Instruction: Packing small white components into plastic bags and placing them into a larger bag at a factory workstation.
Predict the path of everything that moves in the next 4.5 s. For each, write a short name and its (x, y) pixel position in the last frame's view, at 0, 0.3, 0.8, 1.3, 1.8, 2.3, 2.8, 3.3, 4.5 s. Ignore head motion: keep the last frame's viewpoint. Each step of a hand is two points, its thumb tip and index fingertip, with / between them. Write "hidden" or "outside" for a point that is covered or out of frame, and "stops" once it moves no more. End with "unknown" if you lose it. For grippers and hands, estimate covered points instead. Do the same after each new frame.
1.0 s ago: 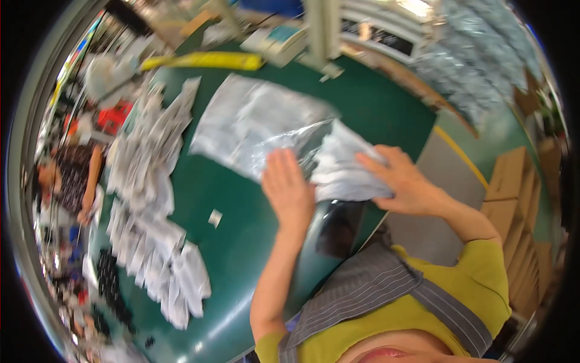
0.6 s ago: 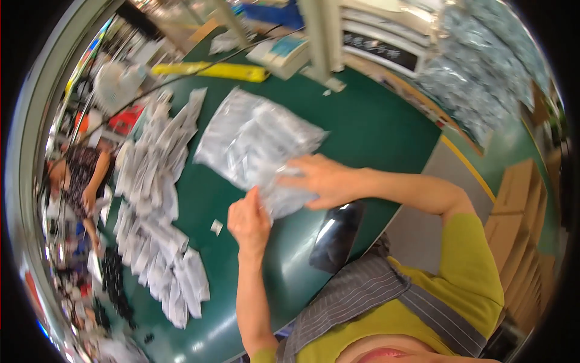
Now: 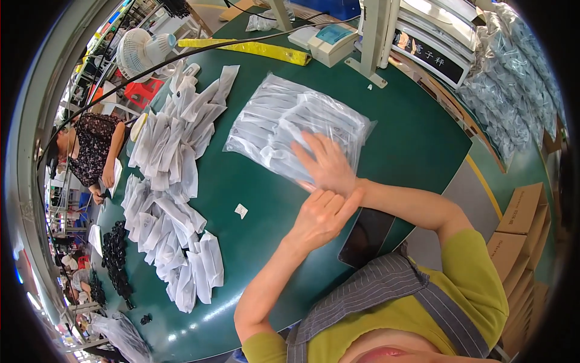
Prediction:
large clear plastic bag of white packets: (297, 133) (304, 126) (294, 134) (299, 138) (286, 138) (295, 137) (360, 131) (368, 132) (348, 142)
left hand: (342, 207)/(360, 185) (345, 177)/(347, 144) (370, 153)/(372, 145) (327, 191)/(340, 202) (331, 192)/(345, 205) (337, 194)/(348, 206) (331, 177)/(308, 148) (341, 201)/(323, 169) unknown
right hand: (302, 180)/(295, 146) (345, 180)/(338, 159) (352, 161)/(347, 157) (337, 187)/(333, 191) (378, 119)/(358, 127) (330, 163)/(330, 188) (420, 110)/(422, 123) (436, 110)/(438, 118) (296, 193)/(291, 190)

